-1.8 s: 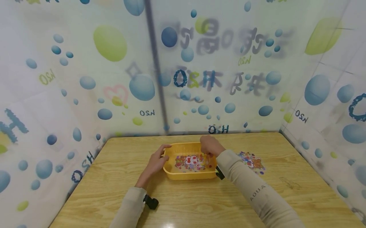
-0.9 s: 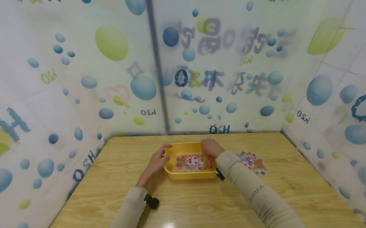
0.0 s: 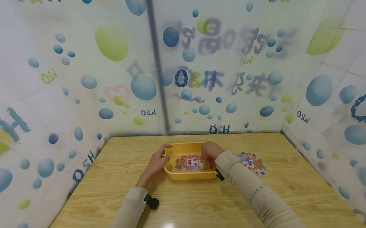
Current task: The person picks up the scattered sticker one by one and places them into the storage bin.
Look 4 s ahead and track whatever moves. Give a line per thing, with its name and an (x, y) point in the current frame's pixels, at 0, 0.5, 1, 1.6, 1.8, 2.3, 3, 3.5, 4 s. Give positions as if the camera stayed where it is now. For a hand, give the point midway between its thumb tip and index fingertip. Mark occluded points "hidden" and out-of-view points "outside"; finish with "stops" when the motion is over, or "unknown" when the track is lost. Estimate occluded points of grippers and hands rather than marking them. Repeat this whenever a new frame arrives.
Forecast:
right hand: (203, 158) (202, 156) (208, 150) (226, 147) (233, 150) (252, 157) (254, 162) (255, 160) (255, 158)

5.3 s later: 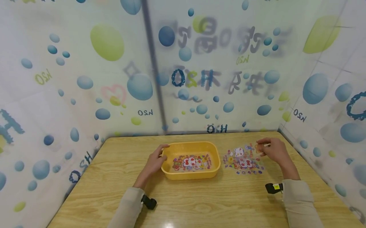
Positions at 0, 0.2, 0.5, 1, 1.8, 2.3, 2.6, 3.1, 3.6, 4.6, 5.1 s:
clear sticker sheet with white cat and brown bear: (245, 152) (245, 151) (245, 148) (243, 144) (239, 136) (232, 129) (222, 131) (203, 139) (191, 146) (187, 155) (188, 158)
right hand: (255, 145) (255, 144) (255, 142) (255, 138) (252, 130) (244, 123) (234, 124) (212, 131) (196, 137) (190, 144) (195, 150)

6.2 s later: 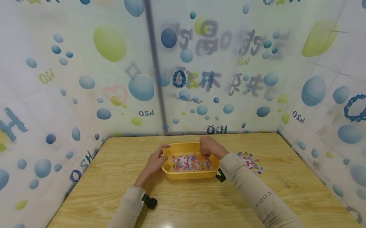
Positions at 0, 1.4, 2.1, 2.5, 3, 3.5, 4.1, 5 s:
right hand: (199, 152) (201, 159) (201, 155) (203, 150) (210, 144) (227, 145) (248, 155) (255, 162)

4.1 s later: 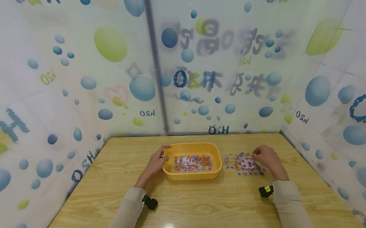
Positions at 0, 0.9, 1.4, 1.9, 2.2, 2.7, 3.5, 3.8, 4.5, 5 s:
clear sticker sheet with large Hello Kitty face: (243, 163) (244, 162) (246, 161) (246, 161) (245, 161) (246, 160) (247, 158) (247, 156) (244, 153) (242, 149)
right hand: (250, 156) (257, 163) (257, 164) (258, 158) (256, 158) (258, 155) (259, 152) (259, 150) (256, 146) (254, 143)

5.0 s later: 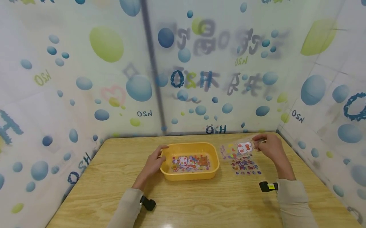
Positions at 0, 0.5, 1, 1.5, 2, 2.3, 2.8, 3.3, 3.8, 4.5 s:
clear sticker sheet with large Hello Kitty face: (238, 149) (232, 149) (217, 149) (203, 152) (194, 153) (189, 155) (188, 158) (188, 160) stops
right hand: (251, 142) (244, 141) (228, 140) (212, 142) (199, 142) (192, 143) (191, 144) (194, 149) (199, 150) (200, 152)

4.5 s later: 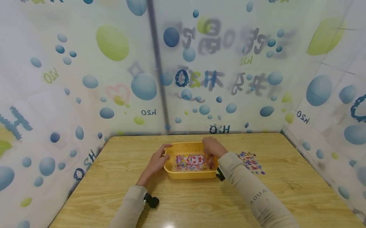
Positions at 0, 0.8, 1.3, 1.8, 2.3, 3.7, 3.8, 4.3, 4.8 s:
right hand: (203, 151) (203, 158) (204, 158) (205, 153) (213, 146) (247, 156) (249, 156) (249, 159) (251, 159)

